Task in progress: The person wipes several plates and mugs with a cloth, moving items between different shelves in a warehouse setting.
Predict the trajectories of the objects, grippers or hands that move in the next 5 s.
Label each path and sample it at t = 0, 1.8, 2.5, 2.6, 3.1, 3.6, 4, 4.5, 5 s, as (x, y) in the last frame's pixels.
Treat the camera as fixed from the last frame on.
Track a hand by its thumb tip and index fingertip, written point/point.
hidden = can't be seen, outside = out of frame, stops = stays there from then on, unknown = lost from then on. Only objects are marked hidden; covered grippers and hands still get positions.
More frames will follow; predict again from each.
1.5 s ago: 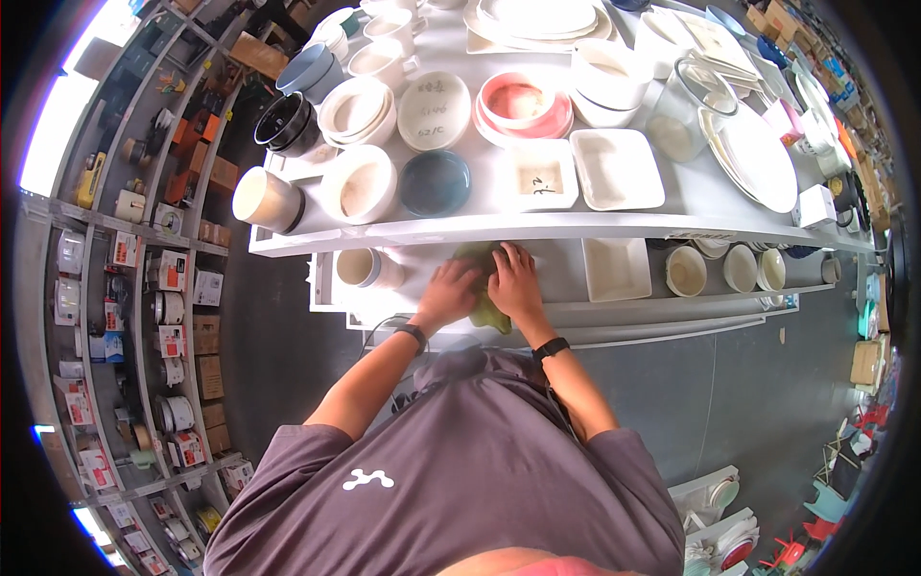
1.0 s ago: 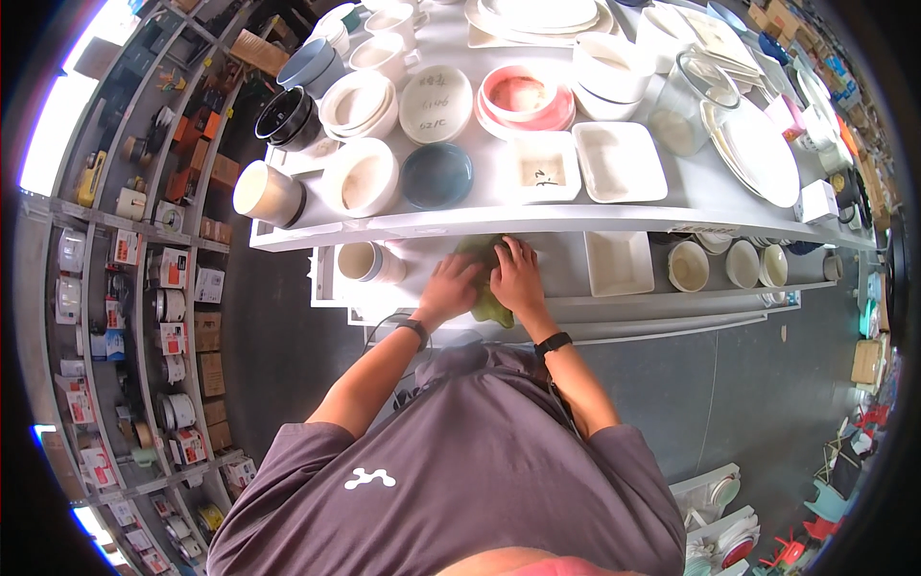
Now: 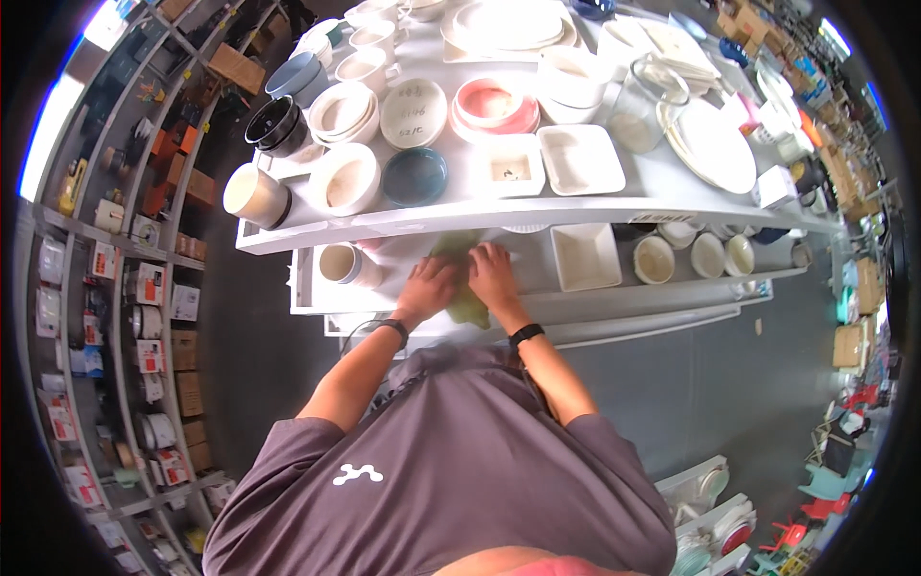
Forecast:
green cloth: (459, 276) (486, 220) (470, 235) (473, 246) (451, 271) (385, 335) (315, 308) (353, 273) (352, 220)
left hand: (448, 281)/(454, 267) (422, 386)/(423, 384) (422, 391)/(423, 388) (421, 388)/(423, 384) (413, 378)/(415, 372) (358, 338)/(381, 325) (287, 308)/(292, 306) (360, 301)/(354, 275) (381, 247)/(371, 221)
right hand: (473, 265)/(472, 250) (463, 219)/(482, 192) (470, 259)/(484, 255) (471, 272)/(484, 266) (467, 278)/(466, 277) (402, 309)/(383, 307) (329, 311)/(328, 305) (341, 324)/(337, 306) (437, 354)/(435, 346)

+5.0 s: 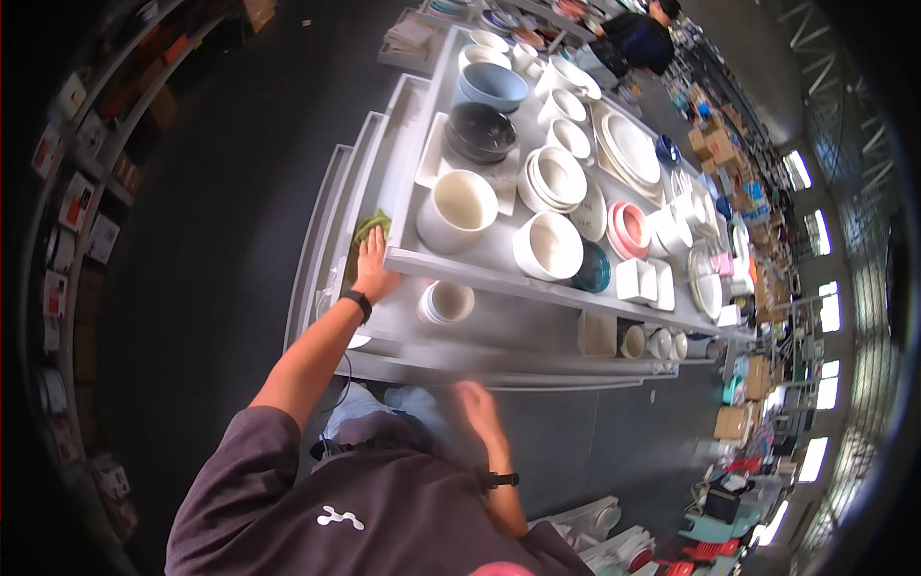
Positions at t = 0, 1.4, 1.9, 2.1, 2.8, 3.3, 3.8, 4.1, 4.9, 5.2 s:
green cloth: (370, 230) (395, 290) (393, 403) (419, 438) (505, 519) (545, 539) (566, 540) (544, 526) (543, 516) (562, 528)
left hand: (396, 269)/(389, 238) (373, 317)/(372, 307) (386, 390)/(394, 371) (418, 431)/(428, 425) (491, 513)/(497, 511) (540, 526)/(540, 518) (538, 531)/(565, 516) (546, 511)/(552, 503) (559, 502)/(557, 498) (577, 520)/(576, 516)
right hand: (463, 391)/(459, 383) (437, 403)/(433, 399) (434, 421)/(438, 384) (445, 438)/(443, 412) (495, 527)/(519, 505) (545, 546)/(547, 536) (571, 546)/(573, 534) (557, 537)/(559, 526) (543, 529)/(547, 524) (556, 536)/(559, 531)

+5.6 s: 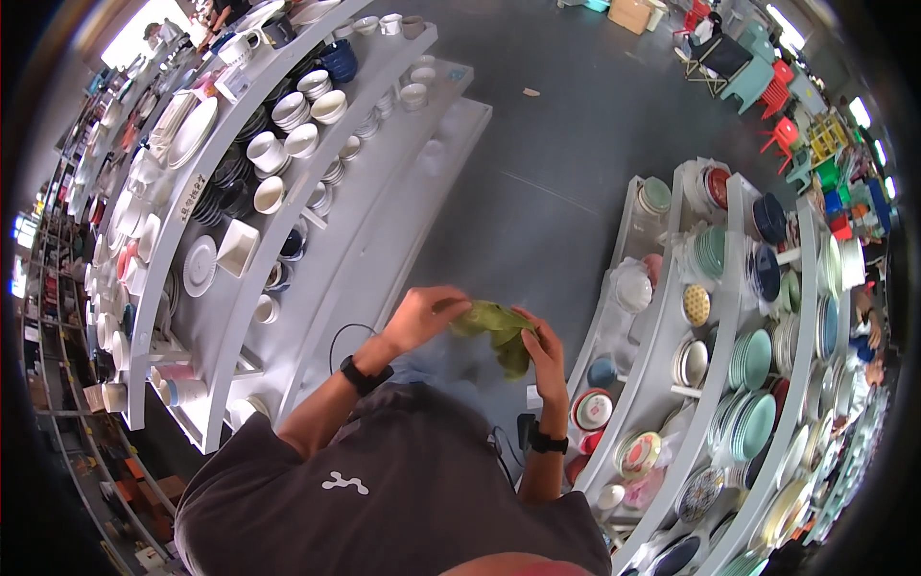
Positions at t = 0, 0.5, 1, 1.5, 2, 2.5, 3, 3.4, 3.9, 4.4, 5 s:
green cloth: (497, 330) (552, 207) (575, 106) (582, 29) (576, 13) (529, 4) (497, 6) (469, 9) (395, 25) (373, 45) (387, 50)
left hand: (465, 304)/(465, 300) (536, 170)/(538, 169) (558, 77)/(557, 87) (571, 23)/(568, 26) (554, 1)/(555, 2) outside (504, 7)/(500, 9) (478, 10)/(476, 13) (414, 26)/(416, 31) (395, 50)/(394, 55) (410, 56)/(415, 61)
right hand: (524, 331)/(519, 316) (566, 200)/(561, 195) (589, 110)/(581, 101) (601, 36)/(586, 32) (586, 14)/(583, 15) (542, 9)/(530, 3) (493, 4)/(487, 5) (461, 1)/(459, 4) (383, 19)/(380, 22) (364, 37)/(350, 42) (381, 43)/(370, 46)

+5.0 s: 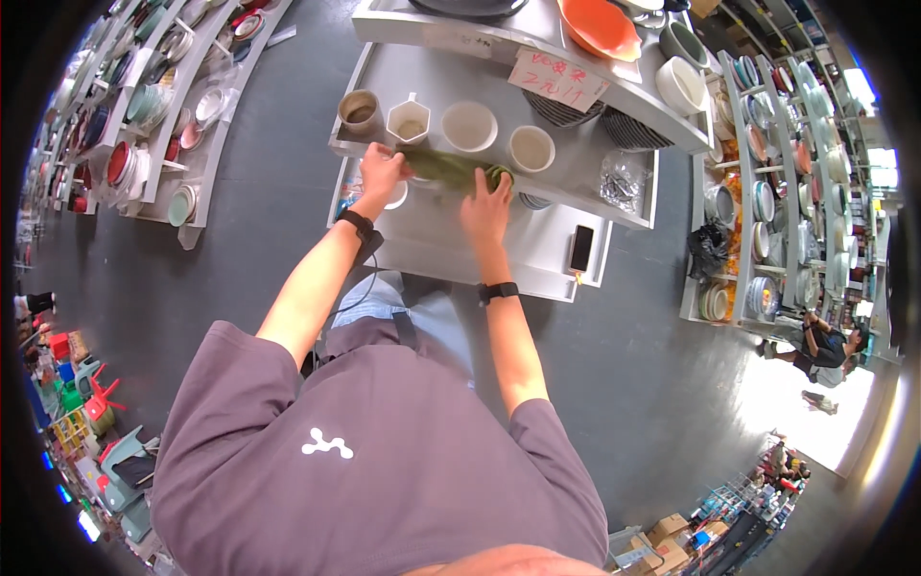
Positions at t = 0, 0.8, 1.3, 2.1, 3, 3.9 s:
green cloth: (452, 171) (409, 162) (411, 162) (413, 160) (411, 157) (413, 168)
left hand: (401, 156)/(393, 152) (372, 178)/(377, 150) (381, 159)/(389, 140) (381, 172)/(390, 137) stops
right hand: (474, 197)/(484, 168) (443, 172)/(446, 162) (437, 164)/(441, 160) (441, 162)/(447, 149) (438, 160)/(447, 144) (448, 162)/(459, 142)

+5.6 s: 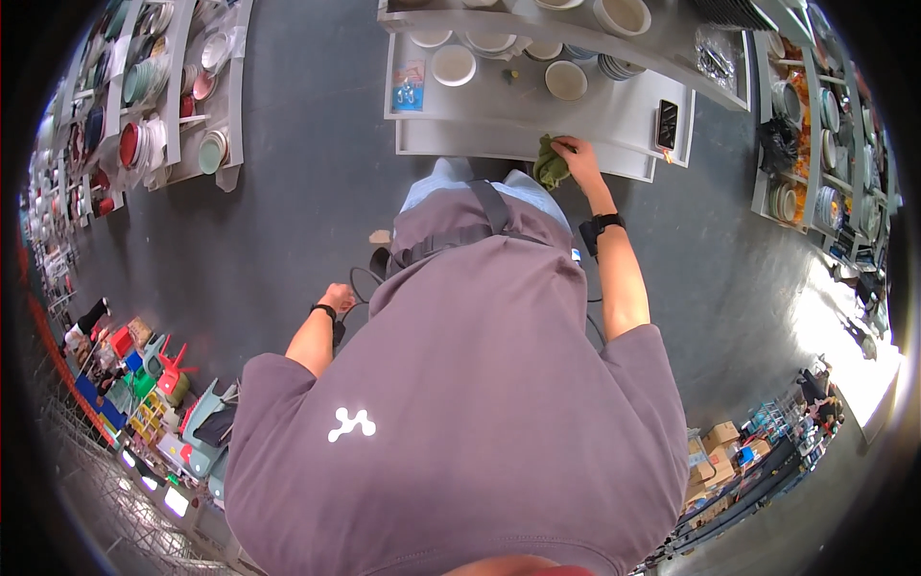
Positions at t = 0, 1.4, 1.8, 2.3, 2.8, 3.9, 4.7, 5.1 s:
green cloth: (550, 163) (605, 277) (598, 254) (628, 272) (676, 314) (659, 294) (486, 287) (411, 305)
left hand: (348, 288)/(350, 292) (449, 250)/(454, 247) (458, 264)/(460, 255) (594, 257)/(597, 242) (663, 316)/(656, 304) (632, 307)/(619, 307) (469, 302)/(452, 304) (399, 333)/(371, 325)
right hand: (552, 144)/(553, 140) (612, 266)/(615, 263) (612, 263)/(615, 259) (637, 283)/(635, 277) (681, 317)/(702, 309) (665, 292)/(669, 279) (524, 276)/(522, 266) (459, 279)/(453, 266)

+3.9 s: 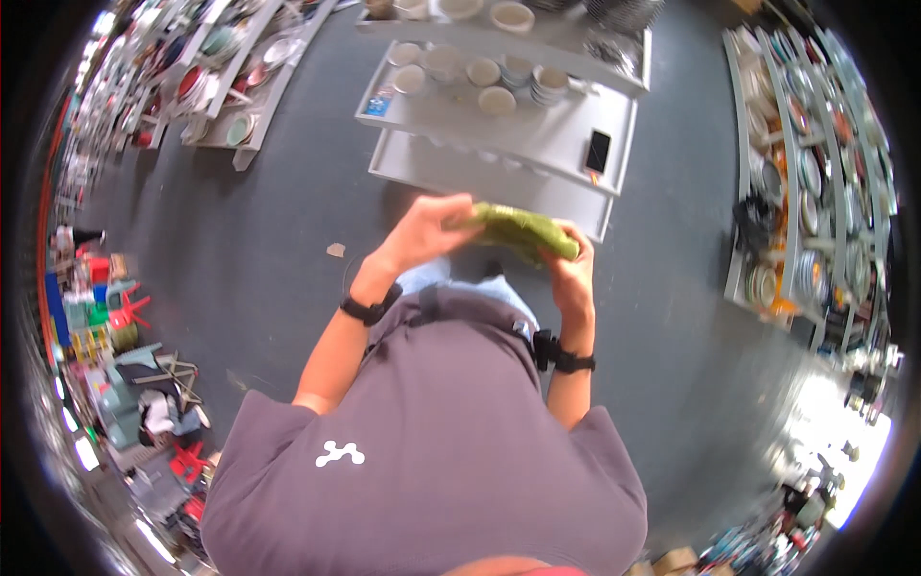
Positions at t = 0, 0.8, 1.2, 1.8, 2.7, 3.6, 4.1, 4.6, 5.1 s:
green cloth: (521, 230) (353, 198) (300, 214) (246, 182) (235, 103) (271, 6) outside outside outside
left hand: (480, 229)/(461, 222) (337, 211)/(323, 207) (280, 231)/(265, 218) (226, 213)/(213, 200) (215, 129)/(216, 125) (245, 21)/(254, 12) outside outside outside
right hand: (538, 242)/(541, 226) (381, 185)/(390, 191) (343, 202)/(344, 195) (265, 151)/(273, 145) (252, 85)/(261, 82) (287, 6)/outside outside outside outside

